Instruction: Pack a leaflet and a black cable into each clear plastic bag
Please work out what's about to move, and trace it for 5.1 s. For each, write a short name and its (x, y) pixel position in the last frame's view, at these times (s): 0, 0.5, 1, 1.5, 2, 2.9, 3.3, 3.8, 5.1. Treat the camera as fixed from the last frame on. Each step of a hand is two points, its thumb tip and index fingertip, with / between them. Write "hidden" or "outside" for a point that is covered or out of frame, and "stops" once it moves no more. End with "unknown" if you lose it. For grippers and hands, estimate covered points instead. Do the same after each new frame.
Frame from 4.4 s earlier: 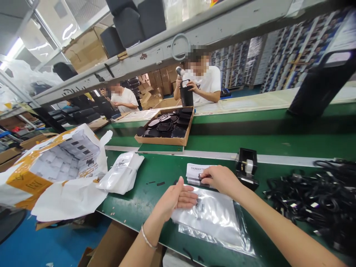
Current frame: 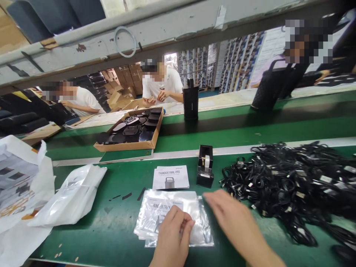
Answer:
clear plastic bag: (172, 214) (172, 215) (173, 214) (172, 216) (168, 218) (177, 212) (180, 208) (184, 207) (181, 205)
white printed leaflet: (174, 214) (173, 214) (174, 214) (173, 216) (168, 216) (173, 218) (178, 213) (183, 211) (179, 208)
coiled black cable: hidden hidden hidden (204, 223) (175, 218) (162, 223) (171, 213) (174, 215) (177, 218)
left hand: (188, 219)/(192, 227) (187, 221)/(191, 228) (188, 220)/(191, 228) (180, 212)/(183, 218) (171, 200)/(173, 207) (166, 203)/(170, 211) (165, 192)/(171, 188) (170, 194)/(170, 181) (172, 194)/(175, 204)
right hand: (216, 202)/(205, 199) (268, 178)/(259, 168) unknown

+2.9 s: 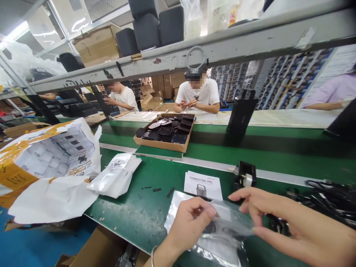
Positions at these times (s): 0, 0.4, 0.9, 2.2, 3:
clear plastic bag: (224, 221) (224, 218) (229, 219) (222, 216) (210, 217)
white printed leaflet: (222, 225) (224, 223) (229, 223) (222, 218) (211, 221)
coiled black cable: (210, 226) (215, 220) (218, 223) (220, 227) (204, 228)
left hand: (217, 208)/(216, 217) (212, 197)/(215, 196) (219, 201)/(211, 188) (216, 201)/(216, 213) (192, 192)/(190, 204)

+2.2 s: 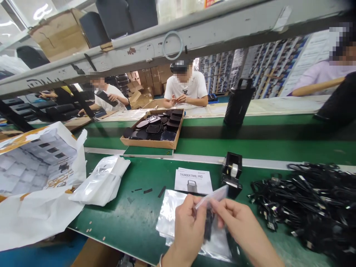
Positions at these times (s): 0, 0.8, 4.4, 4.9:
clear plastic bag: (210, 211) (198, 215) hidden hidden
white printed leaflet: (210, 214) (199, 219) hidden hidden
coiled black cable: (208, 224) (193, 227) hidden hidden
white printed leaflet: (193, 182) (193, 182) hidden (195, 217)
left hand: (204, 198)/(205, 209) (180, 191)/(179, 203) (216, 230)/(222, 237) (218, 228)/(222, 236)
right hand: (212, 200)/(222, 225) (217, 210)/(222, 204) unknown

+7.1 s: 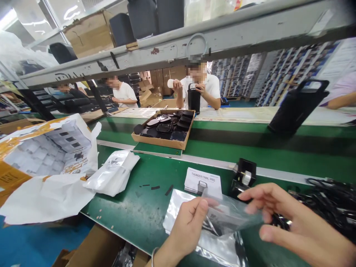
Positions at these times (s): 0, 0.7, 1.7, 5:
clear plastic bag: (228, 217) (219, 218) (214, 217) hidden
white printed leaflet: (224, 220) (218, 221) (215, 220) hidden
clear plastic bag: (200, 234) (200, 234) (200, 234) (202, 217)
white printed leaflet: (203, 184) (203, 184) (203, 184) (244, 248)
left hand: (204, 197)/(218, 206) (214, 205)/(206, 195) (207, 198)/(205, 204) (223, 235)/(229, 241)
right hand: (249, 225)/(242, 195) (243, 211)/(231, 213) (246, 213)/(248, 223) (256, 251)/(250, 261)

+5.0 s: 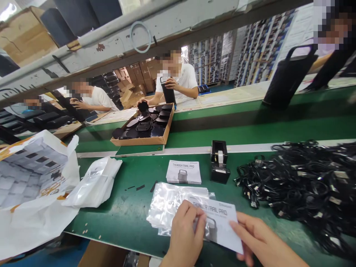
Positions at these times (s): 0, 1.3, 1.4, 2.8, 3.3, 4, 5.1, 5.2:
clear plastic bag: (179, 205) (182, 207) (181, 207) (182, 206) (186, 197) (187, 201) (189, 209) (189, 209)
white printed leaflet: (216, 222) (184, 206) (183, 206) (181, 209) (185, 202) (186, 205) (188, 209) (188, 210)
coiled black cable: hidden (214, 220) (206, 213) (176, 218) (183, 209) (184, 212) (187, 216) (187, 216)
left hand: (200, 215)/(205, 220) (197, 206)/(200, 213) (201, 212)/(204, 219) (176, 190)/(180, 194) (171, 183)/(180, 188) (179, 188)/(177, 183) (181, 188)/(181, 190) (181, 189)/(181, 190)
right hand: (223, 222)/(222, 232) (220, 218)/(216, 226) (213, 211)/(211, 218) unknown

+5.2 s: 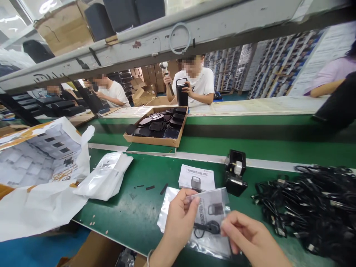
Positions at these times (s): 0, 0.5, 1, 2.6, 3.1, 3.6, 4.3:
clear plastic bag: (209, 221) (198, 214) hidden hidden hidden hidden hidden
white printed leaflet: (209, 222) (198, 215) hidden hidden hidden hidden hidden
coiled black cable: (206, 228) (196, 225) hidden hidden hidden hidden hidden
clear plastic bag: (192, 226) (192, 226) (192, 226) (196, 218) (195, 214) (200, 219) (201, 218)
white printed leaflet: (197, 179) (197, 179) (195, 180) hidden hidden (213, 223) (202, 219)
left hand: (200, 198)/(199, 199) (189, 201)/(185, 202) unknown
right hand: (221, 216)/(226, 234) (209, 219)/(222, 233) (204, 189)/(200, 180) unknown

